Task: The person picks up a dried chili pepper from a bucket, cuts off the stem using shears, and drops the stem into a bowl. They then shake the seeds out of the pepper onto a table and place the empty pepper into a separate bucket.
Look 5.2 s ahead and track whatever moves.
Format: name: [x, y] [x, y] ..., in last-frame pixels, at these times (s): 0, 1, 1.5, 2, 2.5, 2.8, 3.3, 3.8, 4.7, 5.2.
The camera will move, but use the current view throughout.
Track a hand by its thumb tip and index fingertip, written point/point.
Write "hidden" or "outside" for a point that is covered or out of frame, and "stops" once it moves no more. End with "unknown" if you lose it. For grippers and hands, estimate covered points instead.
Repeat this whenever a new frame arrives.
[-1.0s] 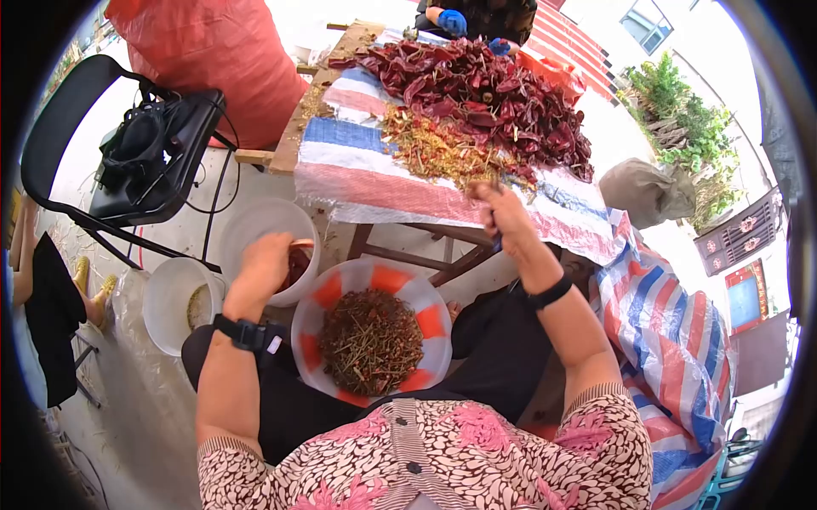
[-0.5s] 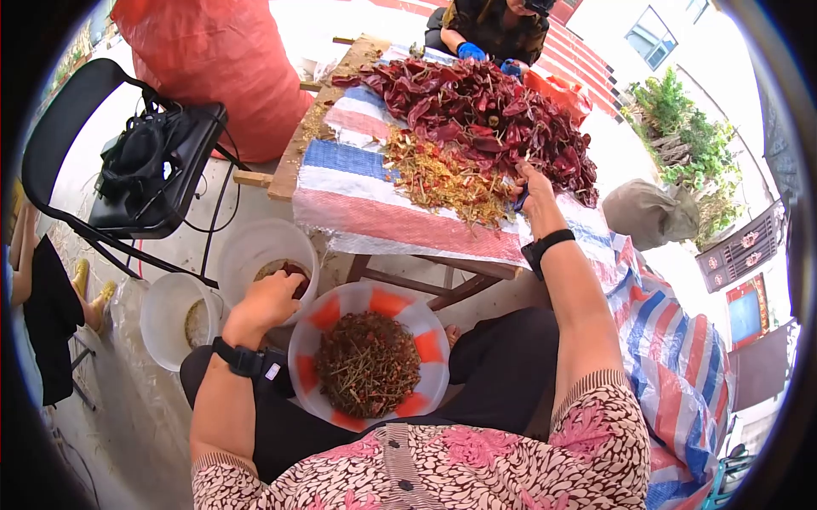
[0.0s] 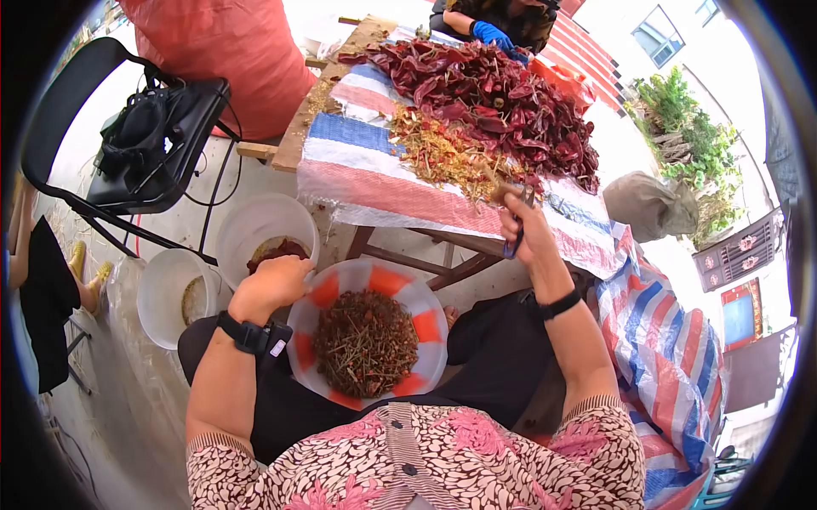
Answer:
blue-handled shears: [517, 223] hidden hidden [394, 272] [402, 302] [396, 284] [389, 280] [391, 288] [400, 293] [401, 325]
dried red chili pepper: hidden hidden [496, 117] [363, 238] [358, 247] [357, 252] [352, 260] [360, 276] [372, 286] [374, 296]
left hand: [306, 289]/[309, 268] [316, 294]/[319, 277] [327, 288]/[330, 274] [373, 254]/[379, 214] [356, 268]/[368, 231] [355, 272]/[366, 248] [355, 275]/[359, 256] [361, 287]/[363, 280] [370, 294]/[376, 294] [365, 291]/[380, 290]
right hand: [509, 197]/[501, 188] [499, 135]/[492, 125] [498, 124]/[500, 109] [369, 258]/[375, 244] [388, 283]/[379, 255] [383, 293]/[396, 267] [384, 295]/[393, 266] [381, 299]/[387, 286] [391, 304]/[396, 291] [406, 301]/[390, 322]

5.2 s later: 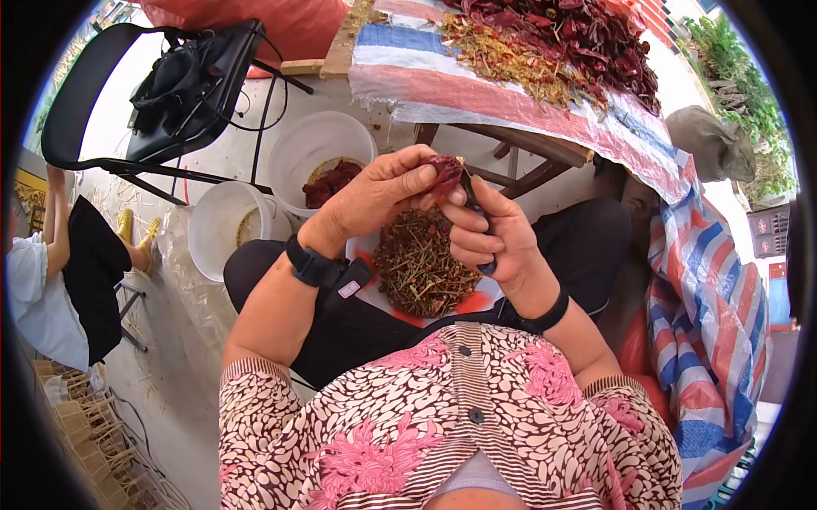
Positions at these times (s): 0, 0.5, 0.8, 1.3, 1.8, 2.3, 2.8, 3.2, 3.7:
blue-handled shears: [475, 207] [472, 188] [479, 197] [475, 195] [462, 201] [484, 194] [487, 187] [498, 206] [590, 160]
dried red chili pepper: [444, 175] [436, 179] [441, 190] [434, 191] [438, 200] [443, 210] [443, 203] [444, 220] [359, 161]
left hand: [433, 167]/[450, 170] [430, 179]/[442, 178] [437, 186]/[449, 188] [429, 177]/[442, 185] [443, 191]/[450, 202] [448, 195]/[449, 212] [445, 194]/[443, 209] [443, 206]/[445, 219] [353, 160]/[358, 140]
right hand: [480, 180]/[464, 202] [457, 200]/[455, 189] [466, 213]/[470, 192] [463, 212]/[469, 180] [465, 207]/[457, 219] [456, 206]/[458, 192] [453, 192]/[461, 185] [490, 177]/[483, 179] [553, 140]/[550, 145]

